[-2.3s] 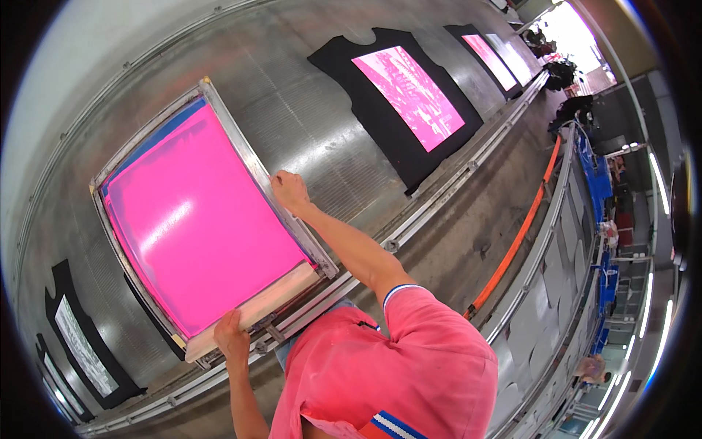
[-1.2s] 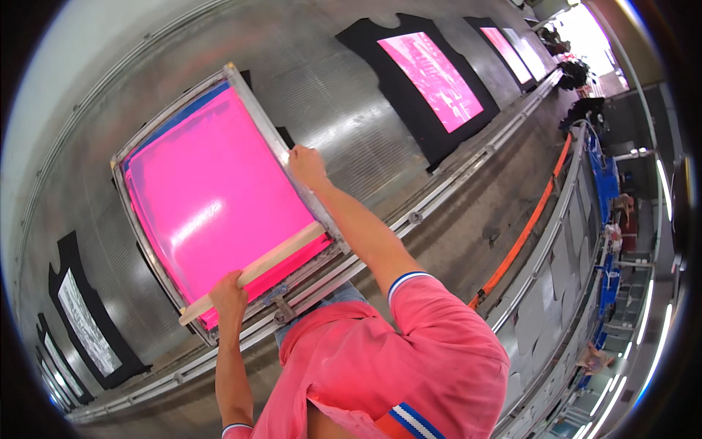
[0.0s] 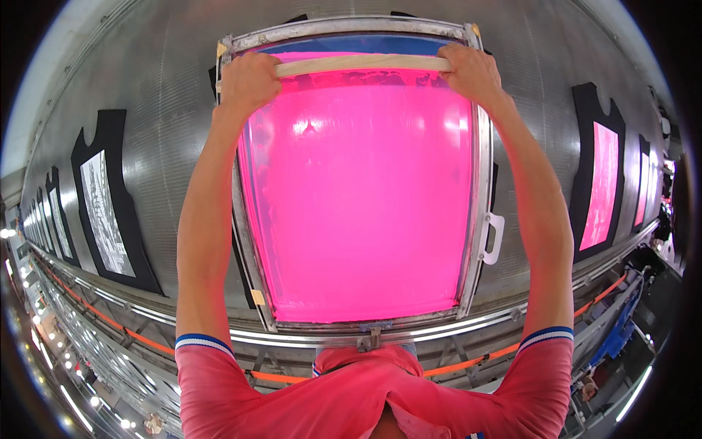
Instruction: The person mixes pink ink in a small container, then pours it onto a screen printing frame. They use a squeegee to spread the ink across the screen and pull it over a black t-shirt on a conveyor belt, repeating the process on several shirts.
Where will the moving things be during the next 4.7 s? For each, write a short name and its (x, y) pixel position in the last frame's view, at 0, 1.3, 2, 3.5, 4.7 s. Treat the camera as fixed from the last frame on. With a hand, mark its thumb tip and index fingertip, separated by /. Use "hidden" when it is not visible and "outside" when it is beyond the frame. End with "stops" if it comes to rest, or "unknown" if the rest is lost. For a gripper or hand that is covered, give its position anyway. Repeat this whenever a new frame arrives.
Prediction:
wooden squeegee: (362, 65) (370, 304) (363, 58) (371, 297) (366, 308)
left hand: (272, 78)/(278, 67) (299, 306)/(307, 292) (272, 74)/(276, 63) (316, 310)/(311, 298) (349, 316)/(357, 301)
right hand: (450, 70)/(444, 62) (441, 299)/(438, 292) (451, 63)/(446, 54) (446, 282)/(458, 250) (491, 189)/(488, 186)

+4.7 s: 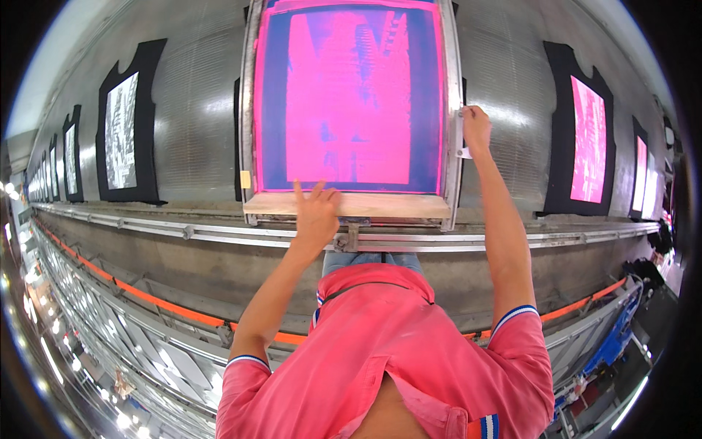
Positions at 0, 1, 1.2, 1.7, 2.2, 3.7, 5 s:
metal screen printing frame with pink ink: (349, 101) (350, 102) (356, 102) (354, 102) (352, 100) (148, 118) (145, 127)
wooden squeegee: (347, 205) (345, 71) (348, 7) (351, 34) (345, 213) (136, 200) (133, 199)
left hand: (329, 212)/(338, 195) (320, 77)/(322, 68) (337, 6)/(338, 1) (338, 34)/(343, 31) (334, 217)/(341, 198) (124, 205)/(127, 195) (125, 202)/(127, 195)
right hand: (465, 107)/(464, 109) (468, 116)/(466, 119) (472, 120)/(470, 123) (472, 115)/(472, 120) (468, 100)/(470, 107) (169, 120)/(175, 118) (169, 119)/(176, 120)

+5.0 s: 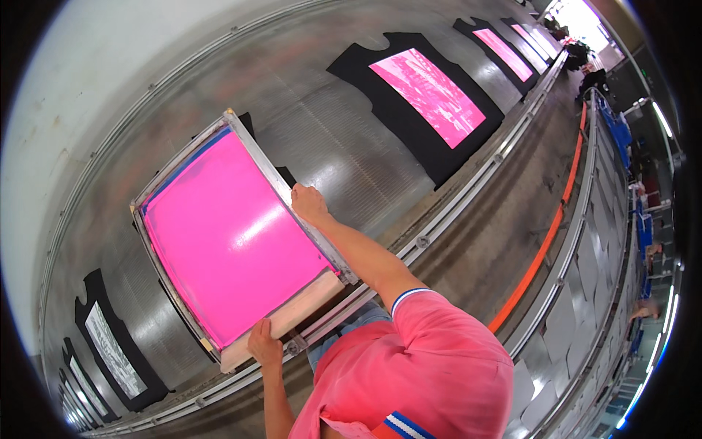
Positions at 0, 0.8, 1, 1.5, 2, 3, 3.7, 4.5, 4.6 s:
wooden squeegee: (283, 319) (201, 192) (189, 171) (209, 211) (270, 305) (215, 224) (190, 177) (276, 314) (279, 317)
left hand: (270, 334)/(270, 321) (182, 216)/(180, 213) (159, 205)/(158, 202) (177, 246)/(177, 234) (235, 338)/(230, 321) (181, 257)/(183, 248) (159, 210)/(160, 202) (241, 346)/(236, 331) (243, 348)/(238, 332)
right hand: (293, 192)/(298, 193) (240, 160)/(240, 159) (227, 139)/(228, 137) (250, 176)/(246, 173) (315, 271)/(310, 268) (258, 190)/(256, 189) (229, 143)/(226, 142) (324, 281)/(315, 276) (327, 285)/(318, 279)

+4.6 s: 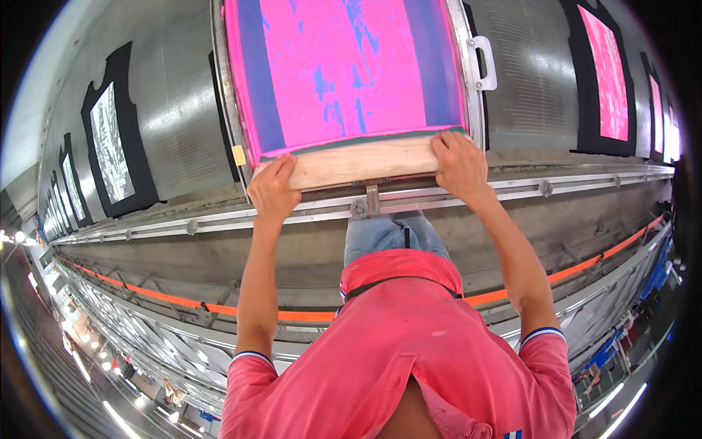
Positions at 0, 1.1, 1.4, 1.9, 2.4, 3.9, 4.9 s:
metal screen printing frame with pink ink: (346, 57) (347, 52) (346, 52) (345, 52) (343, 50) (349, 47) (217, 61)
wooden squeegee: (363, 161) (363, 161) (361, 161) (363, 166) (359, 154) (345, 80) (205, 188)
left hand: (287, 179)/(292, 156) (351, 170)/(356, 154) (348, 171)/(354, 153) (351, 173)/(358, 156) (347, 160)/(352, 151) (340, 83)/(342, 67) (204, 196)/(204, 187)
right hand: (444, 158)/(441, 145) (477, 39)/(477, 50) (476, 36)/(477, 45) (476, 33)/(477, 43) (476, 33)/(478, 43) (484, 34)/(487, 43) (315, 11)/(331, 14)

